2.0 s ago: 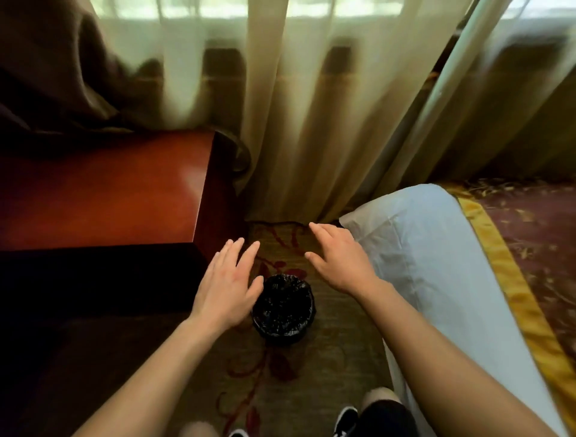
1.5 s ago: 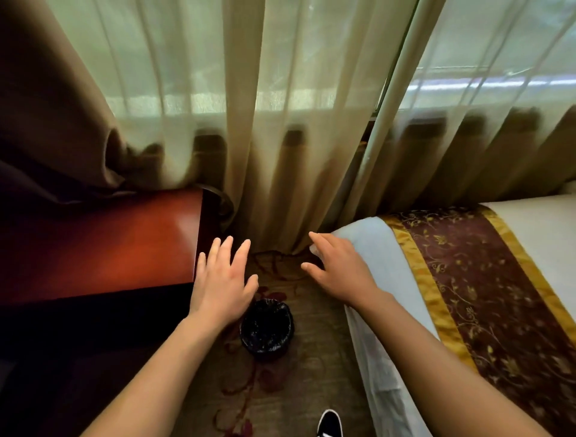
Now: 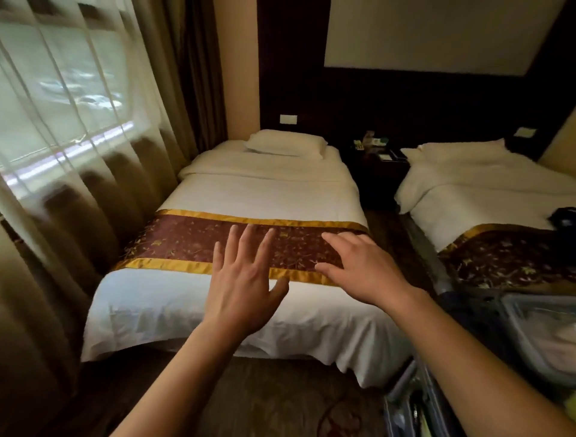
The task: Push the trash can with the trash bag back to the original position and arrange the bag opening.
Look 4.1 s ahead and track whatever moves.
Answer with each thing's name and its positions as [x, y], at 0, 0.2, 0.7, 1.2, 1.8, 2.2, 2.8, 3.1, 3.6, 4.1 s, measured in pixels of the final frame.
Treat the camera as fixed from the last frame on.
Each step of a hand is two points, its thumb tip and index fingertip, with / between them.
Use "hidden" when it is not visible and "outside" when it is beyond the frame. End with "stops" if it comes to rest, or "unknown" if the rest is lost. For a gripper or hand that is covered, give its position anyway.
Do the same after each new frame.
left hand: [289, 271]/[270, 224] [322, 272]/[310, 222] [468, 348]/[464, 272] outside outside outside outside outside outside unknown
right hand: [315, 259]/[323, 227] [361, 259]/[372, 227] [532, 349]/[566, 304] outside outside outside outside outside outside unknown

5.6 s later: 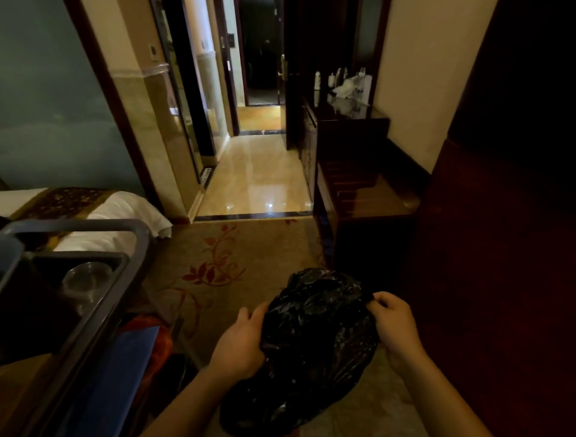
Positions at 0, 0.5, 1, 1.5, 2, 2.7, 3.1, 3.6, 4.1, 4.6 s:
black plastic trash bag: [311, 347] [319, 291] [344, 271] [365, 257] [364, 230] [366, 251] [372, 262] [375, 290] [382, 291] [382, 299]
left hand: [274, 344]/[271, 296] [296, 267]/[300, 261] [329, 251]/[333, 231] [338, 238]/[341, 241] [374, 221]/[374, 227] [374, 228]/[372, 232] [375, 245]/[372, 251] [379, 272]/[376, 276] stops
right hand: [365, 297]/[359, 310] [379, 280]/[381, 284] [380, 258]/[397, 246] [402, 243]/[412, 256] [392, 216]/[391, 225] [397, 266]/[397, 266] [397, 272]/[398, 269] [401, 297]/[403, 300] [366, 293]/[374, 292] [371, 304]/[376, 306]

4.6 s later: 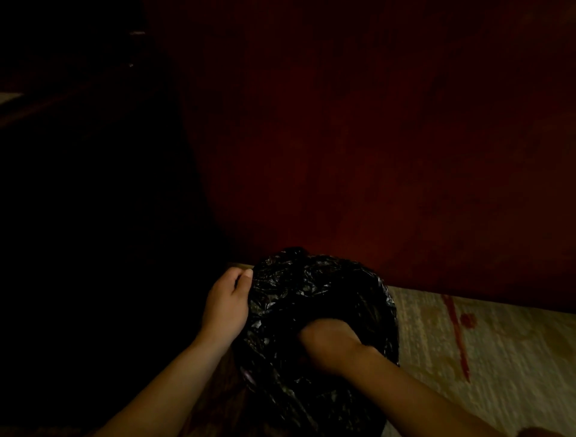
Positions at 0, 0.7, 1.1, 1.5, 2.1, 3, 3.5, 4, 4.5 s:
black plastic trash bag: [315, 315] [324, 326] [317, 328] [318, 335] [311, 338] [308, 337] [306, 338] [312, 339] [310, 344]
left hand: [249, 268]/[250, 289] [260, 277]/[259, 296] [238, 289]/[232, 280] [249, 308]/[251, 291] [265, 312]/[247, 284] [259, 277]/[259, 275] [250, 267]/[252, 276] [293, 336]/[286, 281] [291, 340]/[289, 287]
right hand: [300, 348]/[302, 335] [296, 349]/[298, 336] [306, 340]/[316, 349] [275, 400]/[280, 409] [371, 314]/[368, 313] [334, 259]/[327, 259] [321, 264]/[332, 272] [342, 297]/[334, 271] [372, 319]/[355, 287]

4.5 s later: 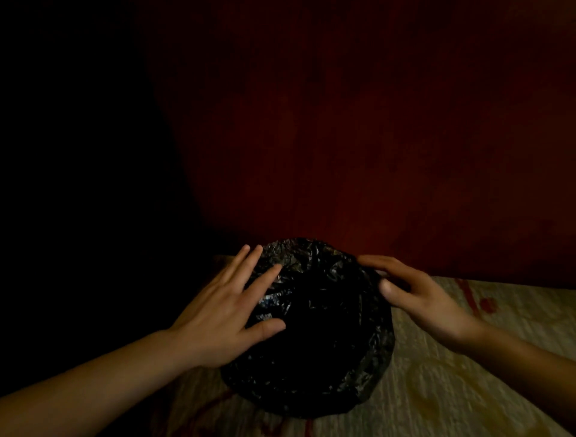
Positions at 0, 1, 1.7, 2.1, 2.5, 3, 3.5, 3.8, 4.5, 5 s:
black plastic trash bag: [308, 326] [313, 316] [308, 318] [307, 319] [310, 318] [309, 320] [305, 321] [302, 323] [310, 324] [304, 319]
left hand: [284, 322]/[281, 261] [280, 315]/[269, 254] [276, 312]/[271, 259] [280, 312]/[270, 256] [292, 315]/[273, 252] [288, 314]/[270, 255] stops
right hand: [384, 288]/[359, 259] [404, 308]/[396, 308] [393, 312]/[394, 322] [393, 320]/[394, 329] [392, 322]/[397, 315] [392, 314]/[383, 314] [375, 319]/[378, 312] [374, 320]/[368, 326] [390, 321]/[407, 328] [369, 302]/[368, 310]

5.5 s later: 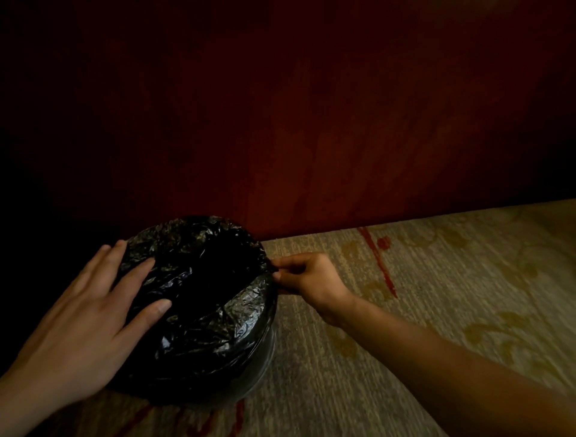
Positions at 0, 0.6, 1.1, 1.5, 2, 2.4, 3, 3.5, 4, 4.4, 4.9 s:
black plastic trash bag: [198, 305] [197, 306] [201, 304] [198, 303] [196, 304] [200, 305] [198, 307] [186, 302] [190, 305] [192, 303] [185, 307]
left hand: [159, 298]/[148, 254] [162, 299]/[148, 254] [160, 300]/[149, 249] [159, 302]/[149, 252] [160, 300]/[148, 254] [162, 301]/[149, 254] [148, 315]/[160, 277] [171, 357]/[153, 375] [168, 300]/[169, 270] [165, 324]/[168, 270] [162, 347]/[171, 293]
right hand: [276, 276]/[272, 267] [274, 285]/[269, 289] [278, 288]/[265, 274] [276, 292]/[272, 283] [271, 289]/[267, 288] [275, 302]/[276, 289] [288, 251]/[284, 244] [227, 370]/[230, 349] [218, 298]/[222, 295] [201, 268]/[205, 236] [206, 314]/[206, 277]

